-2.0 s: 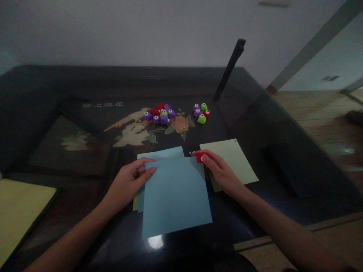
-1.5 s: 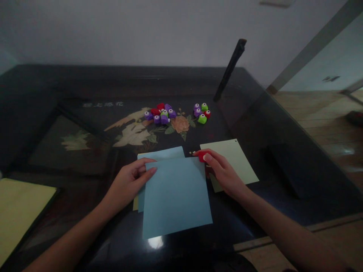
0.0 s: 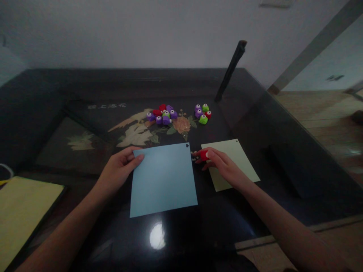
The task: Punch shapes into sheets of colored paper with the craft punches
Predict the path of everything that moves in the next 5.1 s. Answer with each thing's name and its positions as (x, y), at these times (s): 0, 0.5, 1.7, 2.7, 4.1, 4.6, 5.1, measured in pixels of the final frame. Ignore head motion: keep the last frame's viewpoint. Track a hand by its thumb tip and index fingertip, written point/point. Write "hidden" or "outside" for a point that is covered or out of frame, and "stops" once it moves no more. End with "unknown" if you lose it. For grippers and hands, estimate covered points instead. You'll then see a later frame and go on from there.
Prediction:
red craft punch: (204, 155) (213, 150) (230, 131) (213, 120) stops
light blue paper sheet: (164, 178) (166, 178) (181, 178) (187, 178) (230, 164) (226, 167) (227, 164)
left hand: (147, 156)/(146, 154) (148, 157)/(147, 155) (156, 163)/(155, 162) (162, 172)/(163, 165) (229, 194)/(230, 186) (228, 191)/(229, 185) (224, 188)/(226, 182)
right hand: (205, 150)/(196, 156) (216, 144)/(206, 149) (222, 134)/(222, 127) (217, 151)/(210, 153) (241, 150)/(241, 149) (225, 145)/(218, 143) (229, 142)/(224, 141)

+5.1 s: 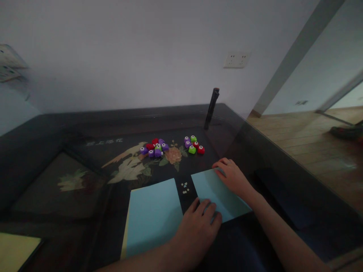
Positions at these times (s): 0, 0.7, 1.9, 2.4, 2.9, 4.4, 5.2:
light blue paper sheet: (155, 216) (155, 216) (155, 216) (153, 207) (150, 199) (162, 223) (162, 235)
purple craft punch: (158, 153) (158, 153) (158, 153) (158, 153) (158, 153) (193, 182) (192, 187)
left hand: (217, 223)/(219, 216) (141, 196)/(144, 187) (136, 202)/(141, 184) (135, 196)/(135, 196) (128, 190)/(130, 191) (143, 203)/(147, 204) (147, 207)/(146, 214)
right hand: (217, 170)/(213, 169) (217, 169)/(214, 169) (213, 173)/(209, 174) (208, 174)/(204, 173) (163, 159)/(157, 152) (193, 176)/(189, 182) (192, 182)/(189, 191)

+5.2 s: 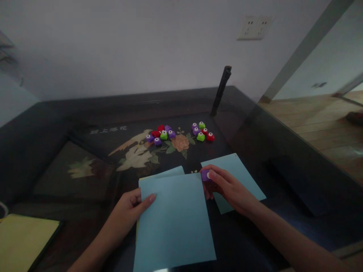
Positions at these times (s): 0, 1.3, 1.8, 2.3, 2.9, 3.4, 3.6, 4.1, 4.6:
purple craft punch: (206, 175) (205, 176) (201, 181) stops
left hand: (159, 195)/(157, 201) (160, 195)/(157, 200) (162, 199)/(157, 205) (161, 198)/(156, 206) (161, 198)/(156, 207) (161, 198)/(155, 208) (160, 198)/(154, 209) (161, 199)/(157, 209) (159, 200)/(155, 211)
right hand: (206, 171)/(201, 179) (203, 172)/(201, 180) (199, 179)/(195, 180) (195, 185)/(195, 178) (194, 189)/(194, 179) (195, 183)/(193, 180) (195, 182)/(194, 181) stops

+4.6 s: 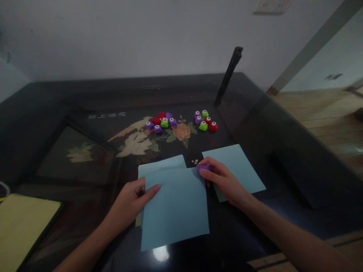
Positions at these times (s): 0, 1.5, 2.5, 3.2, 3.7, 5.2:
light blue paper sheet: (175, 206) (176, 202) (168, 192) (164, 186) (153, 172) (165, 183)
purple craft punch: (204, 169) (204, 166) (205, 162) (210, 168) (214, 159) (208, 129)
left hand: (159, 186)/(154, 197) (162, 186)/(159, 194) (155, 178)/(152, 184) (150, 174)/(147, 179) (134, 166)/(133, 162) (145, 173)/(147, 173)
right hand: (198, 170)/(198, 170) (198, 169)/(198, 167) (205, 157)/(203, 161) (207, 162)/(202, 169) (212, 154)/(208, 159) (206, 131)/(206, 128)

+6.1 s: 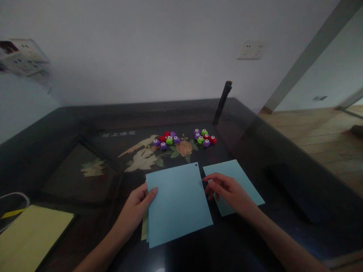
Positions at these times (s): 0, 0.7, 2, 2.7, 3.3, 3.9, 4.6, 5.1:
light blue paper sheet: (178, 202) (216, 184) (232, 185) (230, 188) stops
purple craft punch: (176, 140) (176, 140) (176, 140) (176, 140) (176, 140) (176, 140) (181, 143) (196, 160)
left hand: (162, 188)/(163, 191) (166, 200)/(171, 189) (164, 203)/(172, 198) (164, 203)/(172, 199) (155, 189)/(163, 184) (157, 191)/(155, 175) (157, 190)/(157, 175) (153, 182)/(153, 179)
right hand: (207, 181)/(203, 181) (231, 167)/(232, 165) (242, 168)/(241, 165) (241, 169)/(240, 163) (241, 166)/(242, 163) (183, 147)/(181, 142) (180, 147)/(181, 143) (193, 167)/(193, 159)

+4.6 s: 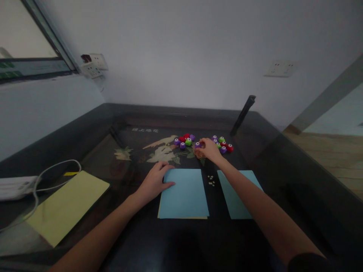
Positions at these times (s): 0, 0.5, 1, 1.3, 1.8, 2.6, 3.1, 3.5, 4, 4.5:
light blue paper sheet: (184, 193) (182, 188) (202, 194) (194, 199) (194, 206) (195, 206) (194, 207) (192, 204) (186, 200) (211, 209)
purple craft punch: (199, 146) (212, 161) (231, 179) (230, 180) (231, 184) (230, 186) (229, 186) (230, 185) (232, 184) (232, 190)
left hand: (173, 181)/(175, 169) (173, 172)/(171, 171) (189, 175)/(184, 174) (186, 179)/(180, 180) (186, 183)/(181, 185) (186, 185)/(184, 184) (186, 186)/(183, 186) (184, 183)/(178, 185) (177, 182)/(179, 165) (220, 185)/(226, 185)
right hand: (197, 149)/(199, 146) (209, 166)/(210, 160) (229, 184)/(227, 172) (231, 181)/(226, 175) (229, 183)/(225, 183) (225, 189)/(223, 186) (224, 190)/(223, 187) (225, 191)/(223, 183) (225, 193)/(228, 181) (226, 203)/(228, 182)

